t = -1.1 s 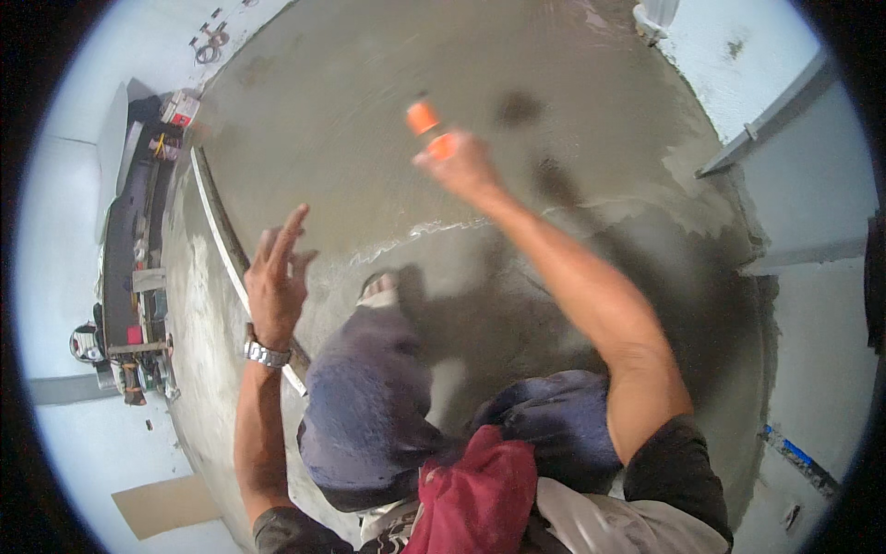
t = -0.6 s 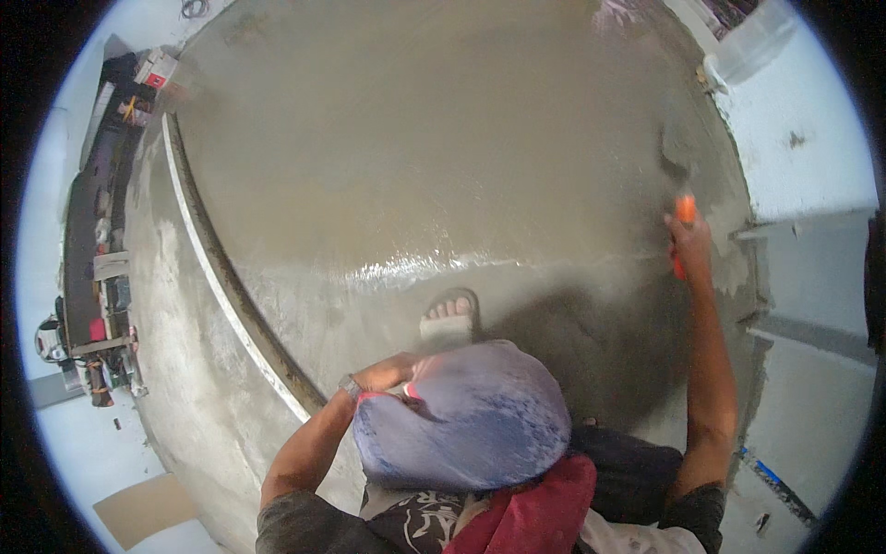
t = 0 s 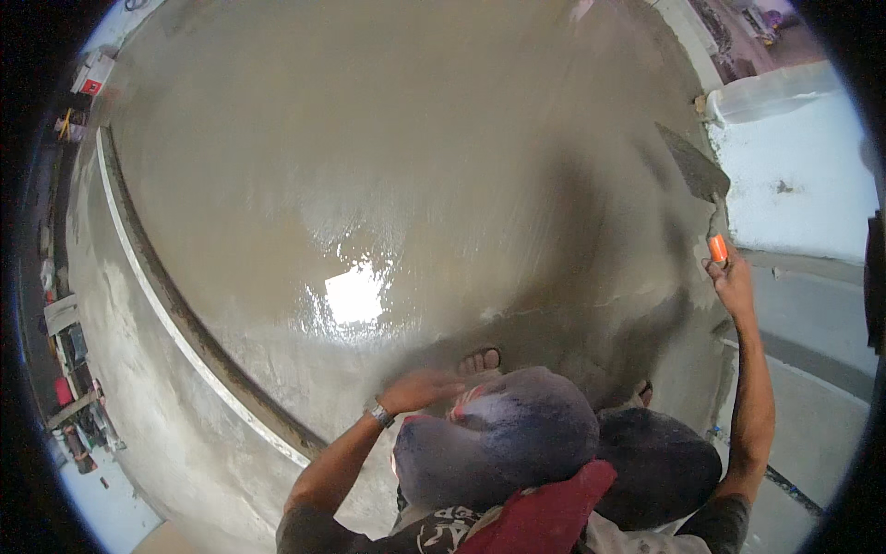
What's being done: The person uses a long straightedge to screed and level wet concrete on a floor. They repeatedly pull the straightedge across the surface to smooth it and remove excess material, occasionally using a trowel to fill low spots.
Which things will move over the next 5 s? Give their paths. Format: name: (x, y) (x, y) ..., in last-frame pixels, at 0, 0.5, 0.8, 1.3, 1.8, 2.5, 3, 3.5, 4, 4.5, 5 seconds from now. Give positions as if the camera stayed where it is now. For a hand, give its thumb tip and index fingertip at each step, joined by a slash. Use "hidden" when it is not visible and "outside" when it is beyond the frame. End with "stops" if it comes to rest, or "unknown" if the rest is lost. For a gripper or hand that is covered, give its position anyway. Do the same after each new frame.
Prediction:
long aluminum straightedge: (169, 316) (169, 316) (169, 316) (169, 316) (177, 330) (219, 274) (293, 209) (315, 163) (313, 152) (316, 151) (359, 156)
orange-handled trowel: (714, 215) (655, 220) (599, 295) (578, 336) (567, 350) (536, 374) (494, 404) stops
left hand: (457, 392)/(457, 383) (307, 404)/(291, 394) (318, 399)/(311, 404) (323, 461)/(302, 470) (276, 411)/(261, 424) (275, 296)/(232, 280) (271, 228)/(276, 190) (392, 177)/(391, 161) (416, 140)/(414, 133) (358, 163)/(351, 124) (253, 207)/(244, 174)
right hand: (708, 263)/(718, 244) (639, 265)/(650, 246) (608, 322)/(607, 302) (594, 323)/(587, 315) (580, 340)/(581, 330) (349, 406)/(333, 328) (592, 349)/(563, 295) (670, 205)/(666, 163) (642, 331)/(625, 282) (626, 367)/(630, 323) (574, 395)/(582, 351)

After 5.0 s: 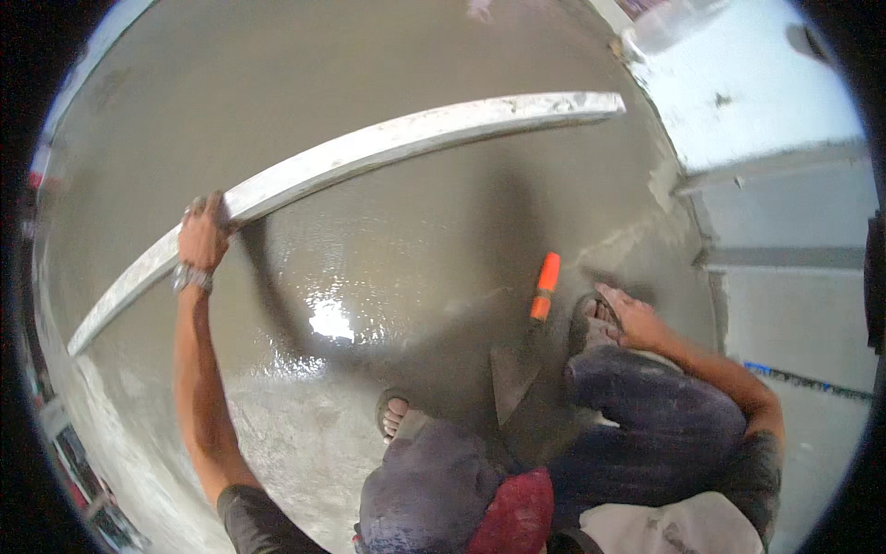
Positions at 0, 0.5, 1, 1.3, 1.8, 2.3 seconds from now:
long aluminum straightedge: (325, 163) (368, 208) (368, 214) (383, 213) (387, 235) (364, 282)
orange-handled trowel: (534, 327) (534, 327) (534, 327) (473, 296) (638, 242) (700, 210)
left hand: (228, 227)/(215, 192) (284, 253)/(284, 204) (296, 260)/(302, 210) (283, 268)/(292, 215) (257, 290)/(265, 241) (199, 304)/(200, 288)
right hand: (610, 333)/(603, 285) (558, 327)/(548, 272) (496, 412)/(482, 369) (487, 285)/(476, 263) (646, 309)/(657, 291) (679, 219)/(677, 226)

